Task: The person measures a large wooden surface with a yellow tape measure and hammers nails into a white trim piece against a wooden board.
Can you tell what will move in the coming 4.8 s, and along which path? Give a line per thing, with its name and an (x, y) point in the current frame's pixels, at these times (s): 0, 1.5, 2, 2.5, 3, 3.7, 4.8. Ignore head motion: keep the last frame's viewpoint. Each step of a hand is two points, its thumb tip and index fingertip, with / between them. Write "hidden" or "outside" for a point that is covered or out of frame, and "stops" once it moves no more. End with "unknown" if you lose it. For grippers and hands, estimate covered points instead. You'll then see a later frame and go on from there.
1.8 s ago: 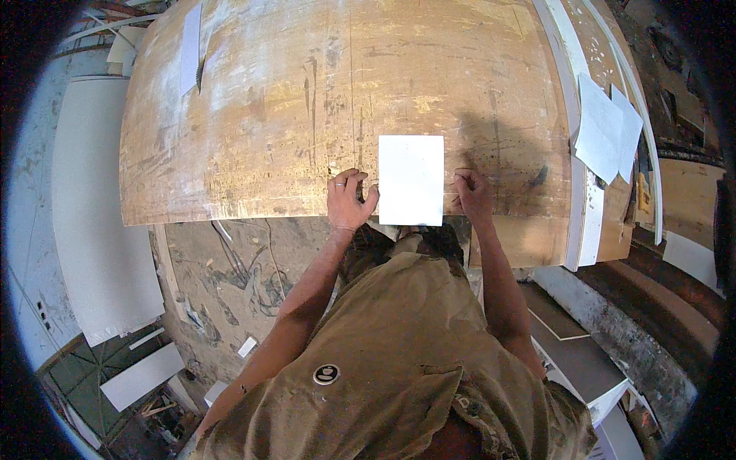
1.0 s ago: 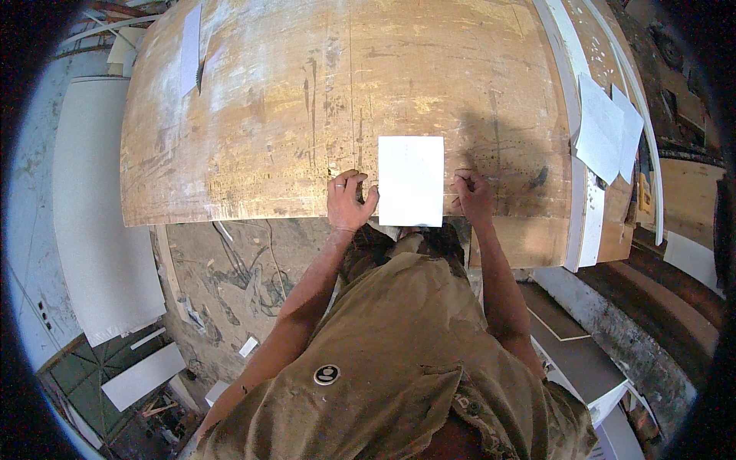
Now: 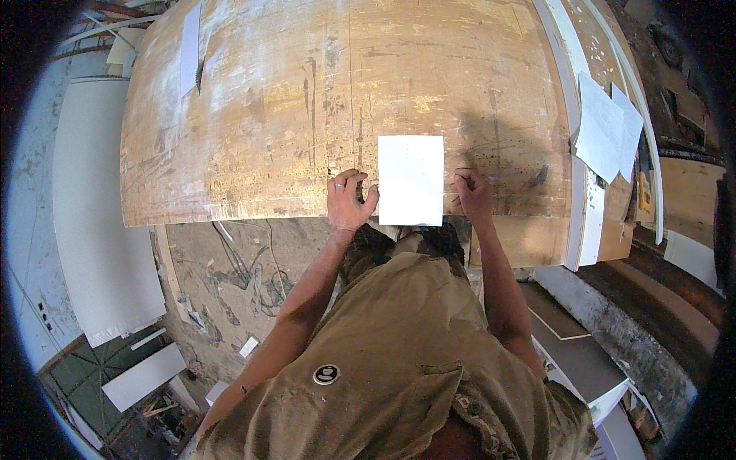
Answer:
right hand: (458, 177)/(454, 174) (457, 178)/(455, 175) (457, 178)/(455, 176) (458, 179)/(454, 176) (457, 180)/(454, 176) (457, 179)/(454, 176) (438, 228)/(446, 220)

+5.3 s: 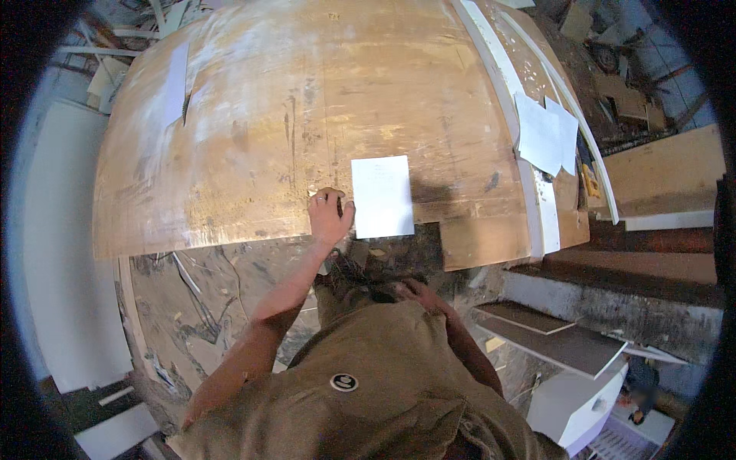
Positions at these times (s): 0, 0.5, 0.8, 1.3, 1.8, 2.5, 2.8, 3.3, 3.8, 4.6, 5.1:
small white paper sheet: (383, 198) (377, 197) (375, 194) (374, 193) (362, 194) (471, 170) (545, 136) (579, 151) (586, 143) stops
large white paper sheet: (538, 136) (538, 136) (538, 136) (538, 136) (549, 134) (578, 133) (592, 124) stops
yellow and black claw hammer: hidden (542, 175) (542, 175) (542, 175) (542, 175) (542, 175) (545, 136) (554, 138) stops
white guide board with wooden crosspiece: (538, 190) (538, 190) (538, 190) (538, 190) (538, 190) (538, 190) (538, 190) (538, 190) (538, 190) (520, 170) (517, 170)
left hand: (350, 205)/(340, 196) (347, 204)/(331, 197) (342, 200)/(331, 190) (346, 205)/(330, 201) (348, 209)/(315, 221) (440, 185)/(420, 182) (533, 138)/(517, 129) (566, 168)/(554, 147) (457, 232)/(443, 224) (423, 228)/(404, 235) (418, 233)/(409, 240)
right hand: (397, 292)/(398, 283) (431, 308)/(425, 299) (465, 290)/(458, 289) (547, 195)/(541, 197) (541, 157)/(541, 152) (574, 157)/(581, 157) (531, 171)/(538, 158) (552, 171)/(555, 163) (573, 180)/(578, 171) (586, 233)/(583, 232) (605, 238)/(604, 238)

